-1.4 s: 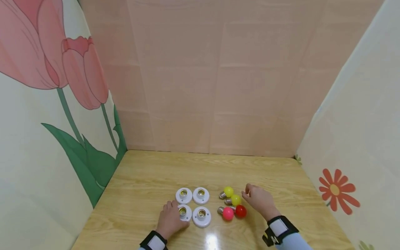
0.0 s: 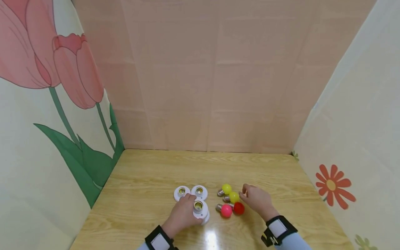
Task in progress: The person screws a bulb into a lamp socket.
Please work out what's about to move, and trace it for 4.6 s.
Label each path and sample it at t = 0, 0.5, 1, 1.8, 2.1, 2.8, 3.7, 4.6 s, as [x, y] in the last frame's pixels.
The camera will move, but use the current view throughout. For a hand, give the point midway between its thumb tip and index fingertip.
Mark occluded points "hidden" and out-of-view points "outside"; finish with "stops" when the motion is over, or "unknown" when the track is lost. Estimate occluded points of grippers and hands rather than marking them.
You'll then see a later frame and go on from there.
white lamp socket: [199, 209] [199, 204] [201, 205] [206, 205] [209, 204] stops
pink light bulb: [226, 210] [226, 209] [224, 212] [223, 195] [216, 191] [211, 194] stops
left hand: [209, 210] [209, 205] [211, 205] [215, 206] [219, 205] [222, 204] stops
right hand: [252, 195] [233, 206] [232, 210] [230, 195] [223, 191] [218, 194] stops

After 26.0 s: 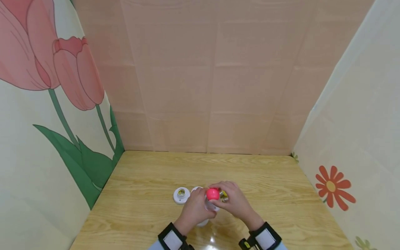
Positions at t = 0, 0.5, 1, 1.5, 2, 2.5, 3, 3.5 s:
white lamp socket: [211, 206] [212, 206] [212, 206] [211, 204] [210, 203] [192, 183] [158, 170] [151, 185]
pink light bulb: [213, 194] [213, 195] [213, 195] [212, 194] [210, 194] [190, 175] [155, 165] [149, 180]
left hand: [224, 203] [225, 203] [225, 203] [222, 202] [221, 202] [204, 183] [170, 171] [161, 185]
right hand: [220, 195] [221, 195] [220, 194] [239, 178] [257, 194] [257, 201] stops

